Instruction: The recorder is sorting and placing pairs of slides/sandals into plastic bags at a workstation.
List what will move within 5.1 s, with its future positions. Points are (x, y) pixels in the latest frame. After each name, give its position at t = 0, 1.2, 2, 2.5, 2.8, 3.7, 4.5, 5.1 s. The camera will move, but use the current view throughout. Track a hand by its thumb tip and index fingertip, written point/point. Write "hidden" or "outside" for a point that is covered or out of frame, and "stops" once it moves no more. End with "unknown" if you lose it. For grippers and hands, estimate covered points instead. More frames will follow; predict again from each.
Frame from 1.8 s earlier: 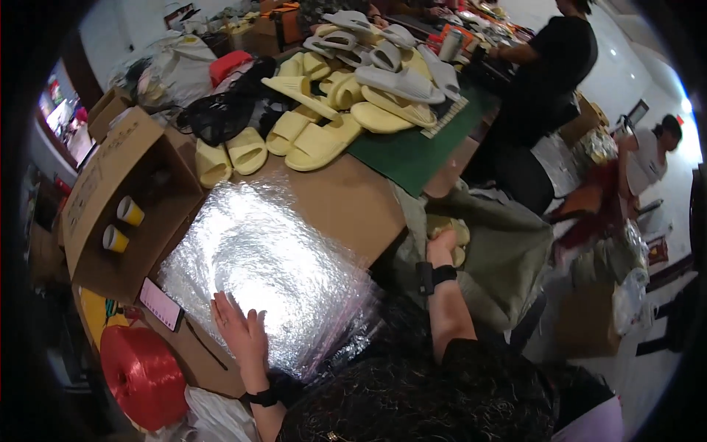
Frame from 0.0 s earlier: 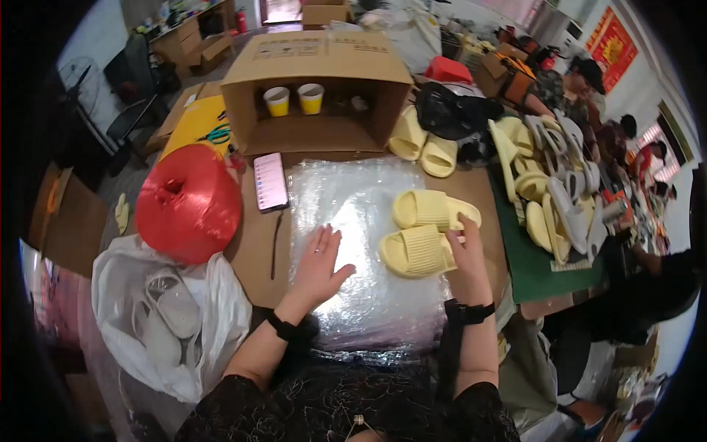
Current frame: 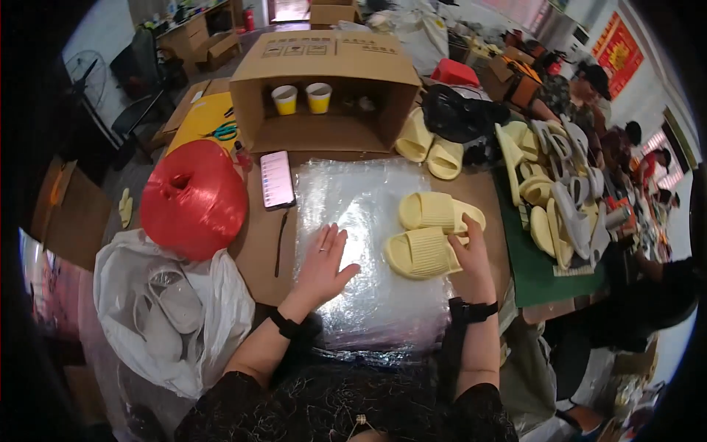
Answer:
pair of yellow slides: (435, 233) (422, 250) (481, 288) (422, 316) (417, 312) (405, 249) (402, 242) (431, 252)
clear plastic bag: (367, 252) (367, 252) (368, 240) (369, 240) (370, 245) (401, 259) (396, 255) (425, 258)
left hand: (354, 268)/(340, 233) (354, 277)/(343, 234) (369, 282)/(374, 263) (370, 279)/(372, 265) (372, 254)/(374, 249) (413, 333)/(425, 322) (343, 262)/(345, 234) (338, 261)/(340, 231)
right hand: (441, 242)/(460, 218) (423, 254)/(433, 263) (485, 298)/(487, 296) (440, 324)/(436, 309) (425, 325)/(430, 319) (406, 268)/(413, 261) (418, 251)/(426, 255) (447, 259)/(447, 261)

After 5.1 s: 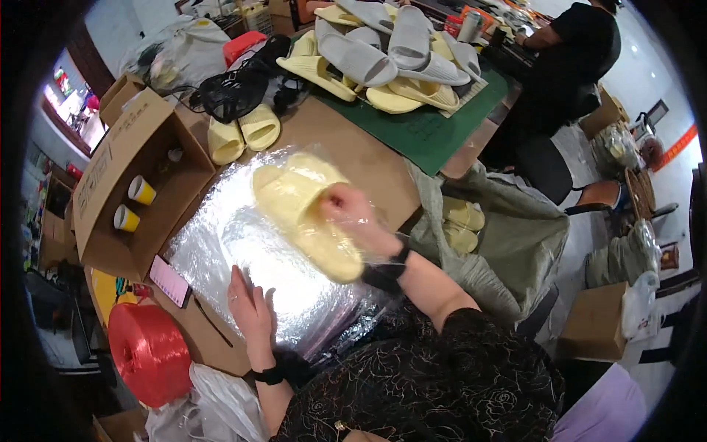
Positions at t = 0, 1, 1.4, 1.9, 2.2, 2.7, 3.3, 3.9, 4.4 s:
pair of grey slides: (447, 64) (447, 64) (447, 64) (431, 73) (393, 100) (384, 112) (382, 135) (383, 152) (349, 190)
single yellow slide: hidden (394, 98) (394, 98) (379, 105) (337, 138) (308, 142) stops
left hand: (256, 290)/(235, 268) (259, 291)/(236, 270) (264, 294)/(236, 276) (270, 292)/(241, 274) (268, 291)/(239, 273) (270, 289)/(240, 272) (269, 287)/(239, 271) (268, 286)/(239, 269) (273, 282)/(244, 266)
right hand: (327, 204)/(330, 205) (420, 116)/(420, 120) (419, 81)/(409, 91) (406, 87)/(406, 96) (365, 119)/(365, 124) (369, 137)/(370, 129) (399, 145)/(378, 103) (394, 174)/(387, 157) (407, 163)/(369, 156)

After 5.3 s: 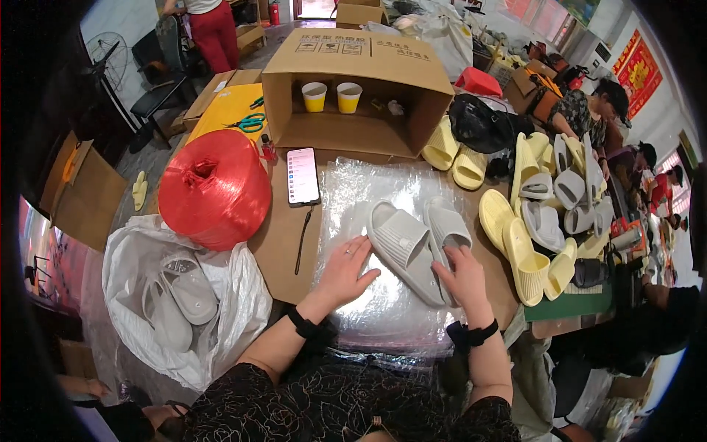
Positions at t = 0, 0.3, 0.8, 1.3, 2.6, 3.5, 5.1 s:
pair of grey slides: (426, 250) (430, 241) (423, 243) (470, 256) (472, 323) (433, 330) (414, 246)
clear plastic bag: (387, 254) (387, 254) (387, 254) (387, 254) (394, 249) (398, 250) (405, 258)
left hand: (378, 271)/(370, 239) (378, 271)/(370, 240) (374, 271)/(368, 240) (372, 281)/(373, 251) (399, 282)/(401, 265) (405, 285)/(411, 277) (364, 260)/(368, 235)
right hand: (436, 265)/(447, 252) (447, 249)/(452, 238) (422, 244)/(436, 236) (476, 260)/(480, 269) (479, 338)/(483, 326) (434, 336)/(445, 337) (406, 247)/(423, 249)

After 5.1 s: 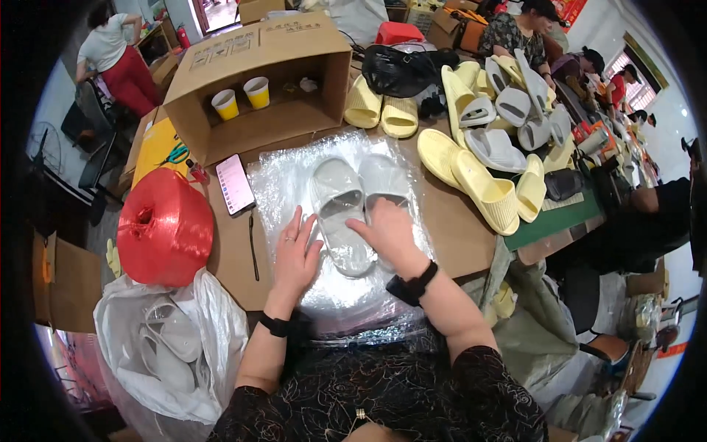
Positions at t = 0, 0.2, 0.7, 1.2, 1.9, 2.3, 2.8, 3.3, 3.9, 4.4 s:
pair of grey slides: (361, 212) (364, 211) (447, 262) (503, 308) hidden hidden hidden hidden (507, 315) (507, 315)
clear plastic bag: (359, 227) (364, 226) (443, 271) (503, 310) hidden hidden hidden hidden (507, 315) (507, 315)
pair of yellow slides: (506, 190) (506, 190) (506, 190) (506, 190) (507, 187) (502, 200) (495, 212) (449, 192) (421, 228) (421, 228)
left hand: (318, 243)/(313, 217) (316, 243)/(308, 215) (308, 240)/(299, 213) (306, 240)/(298, 213) (314, 244)/(300, 215) (317, 247)/(302, 218) (317, 244)/(301, 216) (315, 242)/(299, 214) (307, 239)/(294, 214) (302, 233)/(292, 209)
right hand: (354, 216)/(374, 212) (360, 208)/(371, 210) (466, 264)/(461, 262) (525, 315)/(515, 316) (518, 177)/(533, 174) (519, 200)/(524, 172) (504, 223)/(493, 204) (488, 208)/(481, 187) (523, 262)/(524, 240) (524, 357)/(527, 351)

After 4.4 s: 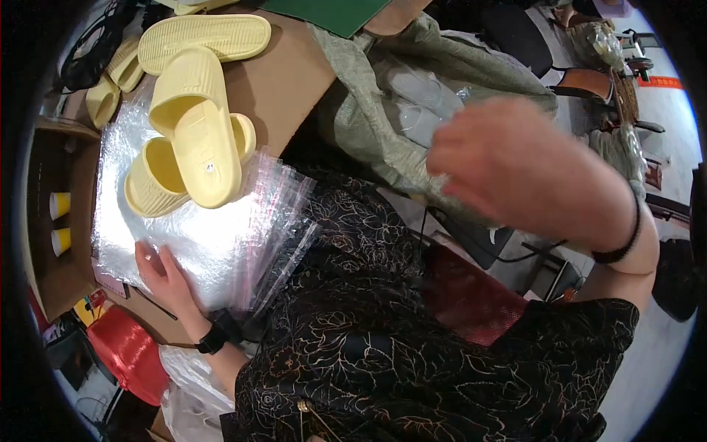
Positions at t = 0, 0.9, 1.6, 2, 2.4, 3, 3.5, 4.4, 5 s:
black cable: (525, 255) hidden (540, 285) (414, 292) (460, 245) (445, 259) (486, 225) (491, 243) (494, 248)
left hand: (159, 249)/(139, 242) (286, 272)/(275, 216) (430, 243)/(431, 243) (413, 220)/(416, 223) (396, 267)/(392, 254) (386, 278)/(382, 266) (384, 272)/(378, 265) (387, 282)/(386, 272) (392, 279)/(384, 271)
right hand: (461, 176)/(458, 165) (433, 203)/(439, 180) (592, 25)/(582, 18) (433, 267)/(421, 237) (429, 237)/(433, 238) (432, 239)/(434, 238) (413, 300)/(402, 288) (405, 294)/(417, 285) (412, 308)/(422, 314)

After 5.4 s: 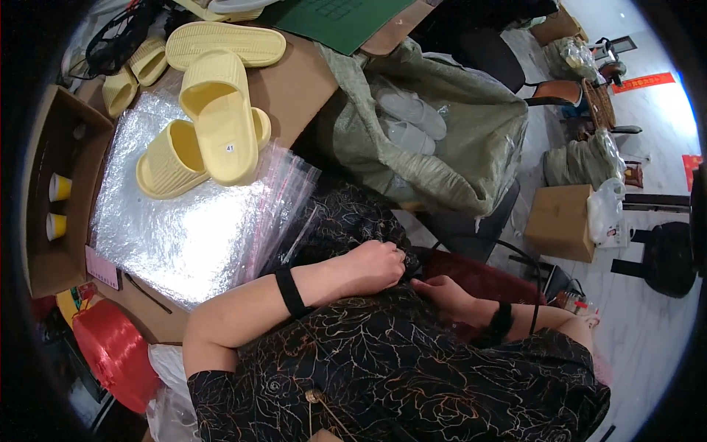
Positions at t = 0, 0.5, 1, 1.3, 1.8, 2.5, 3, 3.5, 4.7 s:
pair of yellow slides: (203, 133) (203, 133) (200, 137) (199, 122) (193, 121) (211, 116) (216, 142) (285, 87) (250, 171)
clear plastic bag: (196, 208) (196, 208) (196, 208) (196, 208) (196, 208) (196, 208) (196, 208) (190, 184) (181, 182)
left hand: (395, 279)/(389, 273) (363, 247)/(361, 230) (199, 218)/(172, 207) (229, 212)/(182, 198) (225, 215)/(181, 201) (212, 206)/(169, 183) (237, 233)/(195, 200) (222, 217)/(193, 196) (199, 200)/(192, 182)
right hand: (410, 281)/(419, 303) (378, 140)/(389, 125) (203, 133)/(221, 107) (200, 120)/(213, 103) (210, 116)/(204, 101) (223, 109)/(229, 100) (227, 133)/(239, 126) (302, 88)/(303, 83) (254, 176)/(267, 163)

